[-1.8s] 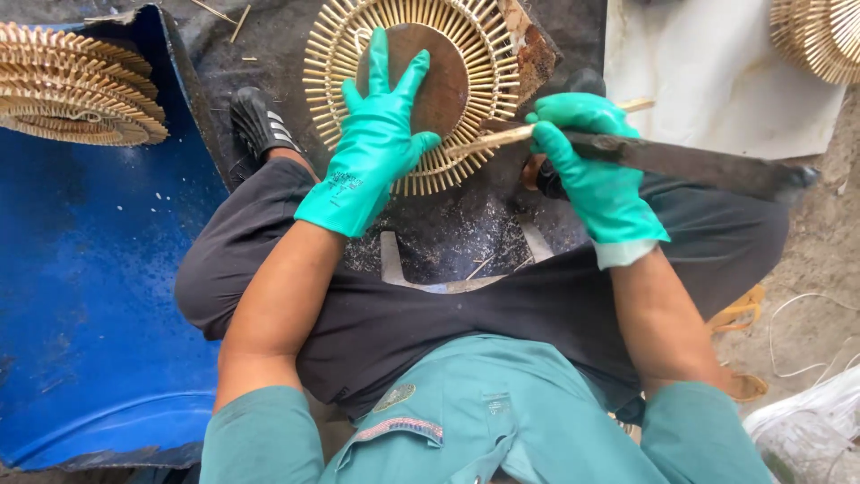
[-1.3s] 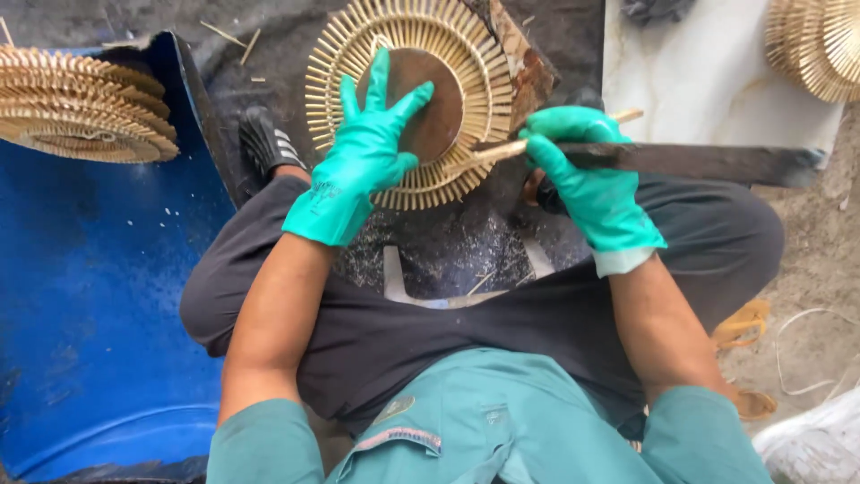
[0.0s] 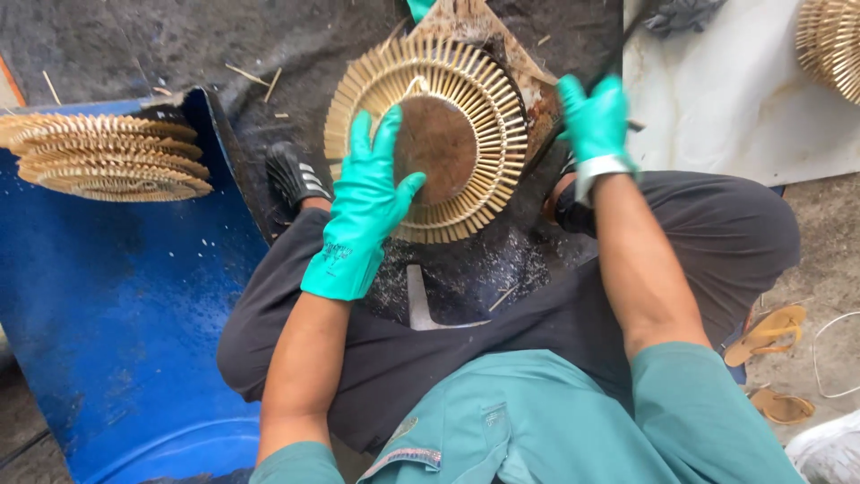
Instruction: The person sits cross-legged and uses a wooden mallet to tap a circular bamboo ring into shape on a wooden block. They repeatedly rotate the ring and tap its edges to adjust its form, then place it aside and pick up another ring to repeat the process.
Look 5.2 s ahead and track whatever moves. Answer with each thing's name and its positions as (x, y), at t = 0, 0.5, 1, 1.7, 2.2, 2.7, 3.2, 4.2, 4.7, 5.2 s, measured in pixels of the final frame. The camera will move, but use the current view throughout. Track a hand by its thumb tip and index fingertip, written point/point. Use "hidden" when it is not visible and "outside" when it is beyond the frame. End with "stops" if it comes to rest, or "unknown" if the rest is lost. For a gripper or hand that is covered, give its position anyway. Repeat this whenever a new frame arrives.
spoked bamboo ring: (426, 140) (434, 164) (437, 164) (468, 147) (582, 147) (409, 154) (419, 146) (400, 131) (411, 97) (411, 133)
round wooden disc with square peg: (426, 149) (435, 172) (442, 176) (469, 145) (567, 153) (402, 161) (419, 152) (399, 133) (412, 99) (411, 135)
long dark metal bar: (598, 78) (523, 72) (523, 72) (523, 72) (523, 72) (523, 72) (523, 72) (564, 133) (685, 272) (556, 264)
thin flat bamboo stick: (589, 121) (546, 145) stops
left hand: (420, 183)/(396, 114) (427, 177)/(375, 108) (433, 186)/(386, 97) (377, 151)/(382, 149) (580, 192)/(582, 148) (410, 166)/(405, 140) (415, 157)/(425, 139) (435, 169)/(373, 107) (419, 114)/(396, 78) (457, 174)/(435, 87)
right hand: (561, 78)/(580, 87) (542, 75)/(556, 83) (463, 87)/(486, 90) (492, 120)/(522, 113) (594, 96)/(548, 98) (528, 116)/(539, 111) (510, 134)/(515, 123) (548, 126)/(538, 140) (676, 279)/(715, 225) (564, 219)/(558, 191)

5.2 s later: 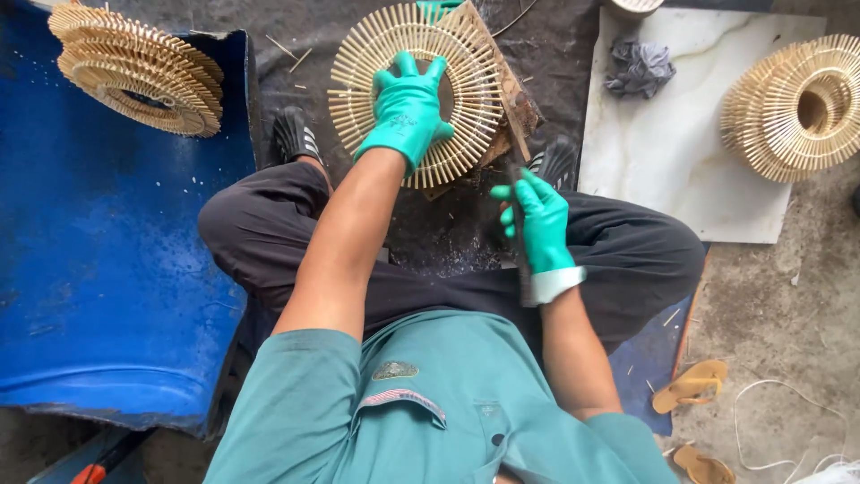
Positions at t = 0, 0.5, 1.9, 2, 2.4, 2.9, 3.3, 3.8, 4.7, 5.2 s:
long dark metal bar: (519, 222) (520, 204) (512, 198) (517, 202) stops
left hand: (445, 138)/(440, 63) (439, 148)/(454, 70) (449, 135)/(451, 65) (450, 137)/(448, 62) (449, 136)/(451, 62) (449, 138)/(457, 67) (447, 138)/(452, 56) (455, 133)/(458, 62) (457, 133)/(462, 64) (461, 132)/(469, 73)

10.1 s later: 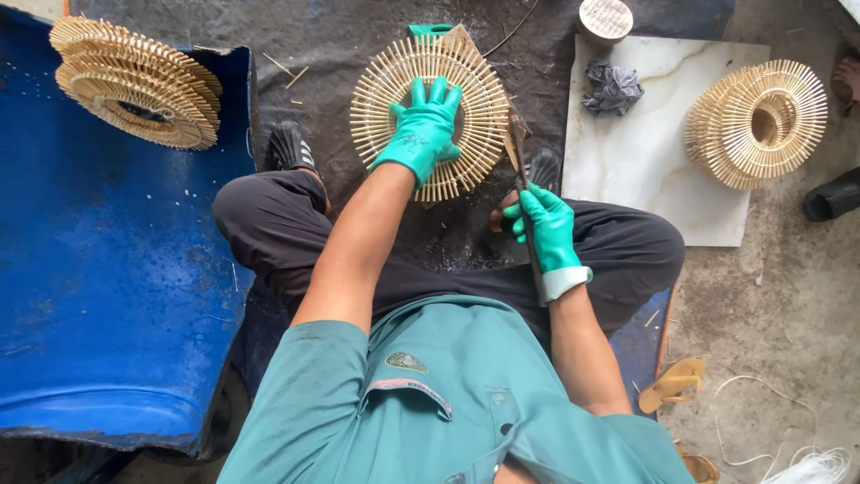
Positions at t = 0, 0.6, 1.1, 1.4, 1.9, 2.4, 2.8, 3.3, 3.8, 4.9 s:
left hand: (455, 158)/(457, 88) (453, 157)/(450, 85) (452, 157)/(459, 91) (451, 156)/(456, 89) (449, 153)/(451, 87) (443, 157)/(451, 87) (445, 154)/(444, 86) (441, 155)/(447, 87) (437, 155)/(434, 82) (432, 151)/(443, 92)

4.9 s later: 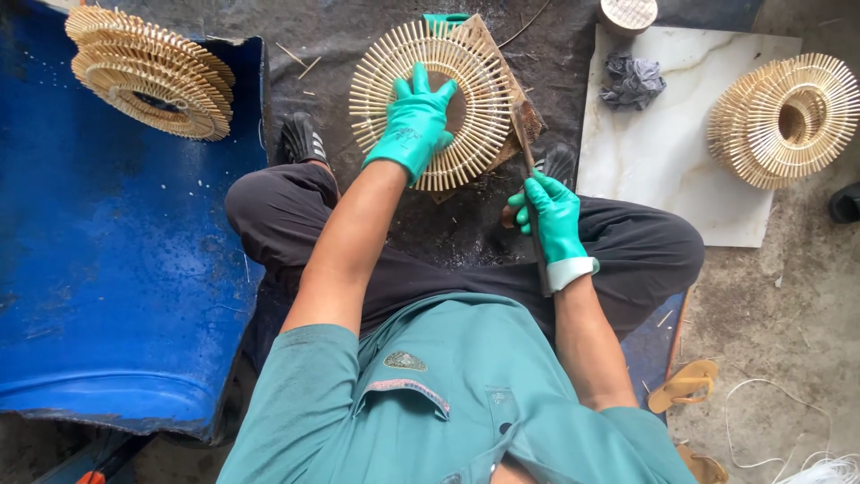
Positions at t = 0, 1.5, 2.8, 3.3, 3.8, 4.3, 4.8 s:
spoked bamboo ring: (430, 105) (431, 99) (443, 101) (447, 96) (444, 91) (446, 91) (437, 89)
round wooden disc with square peg: (430, 106) (434, 102) (446, 104) (452, 98) (446, 95) (446, 97) (458, 163)
long dark metal bar: (532, 200) (528, 194) (534, 192) (532, 196) (528, 193) (529, 187) (574, 78)
left hand: (442, 145)/(453, 84) (432, 136)/(437, 74) (445, 128)/(433, 85) (447, 128)/(434, 76) (426, 120)/(422, 96) (425, 147)/(438, 115) (389, 130)/(384, 121)
right hand: (527, 180)/(519, 179) (523, 176)/(519, 168) (529, 174)/(524, 169) (530, 175)/(526, 169) (532, 173)/(529, 166) (527, 168)/(524, 162) (534, 100)/(543, 81)

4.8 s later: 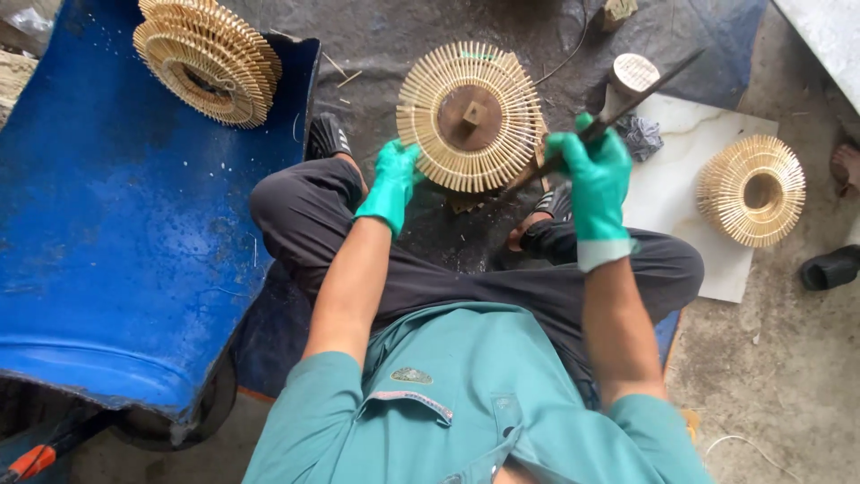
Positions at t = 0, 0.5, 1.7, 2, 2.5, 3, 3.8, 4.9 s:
spoked bamboo ring: (469, 117) (472, 133) (625, 255) (617, 263) stops
long dark metal bar: (605, 121) (563, 100) (681, 88) (648, 122) (606, 165) (563, 147) (576, 186) (616, 262)
spoked bamboo ring: (199, 77) (199, 77) (199, 77) (199, 77) (218, 109) (199, 109) (391, 143) (544, 112)
left hand: (419, 146)/(415, 138) (425, 164)/(424, 152) (596, 236)/(588, 227) (549, 200)/(545, 182) (271, 133)/(239, 132) (229, 116)/(195, 116) (300, 193)/(299, 169) (478, 148)/(472, 127)
right hand: (567, 134)/(576, 120) (525, 111)/(539, 93) (651, 134)/(678, 109) (611, 111)/(636, 82) (603, 157)/(607, 129) (558, 137)/(565, 113) (569, 170)/(549, 163) (622, 253)/(603, 222)

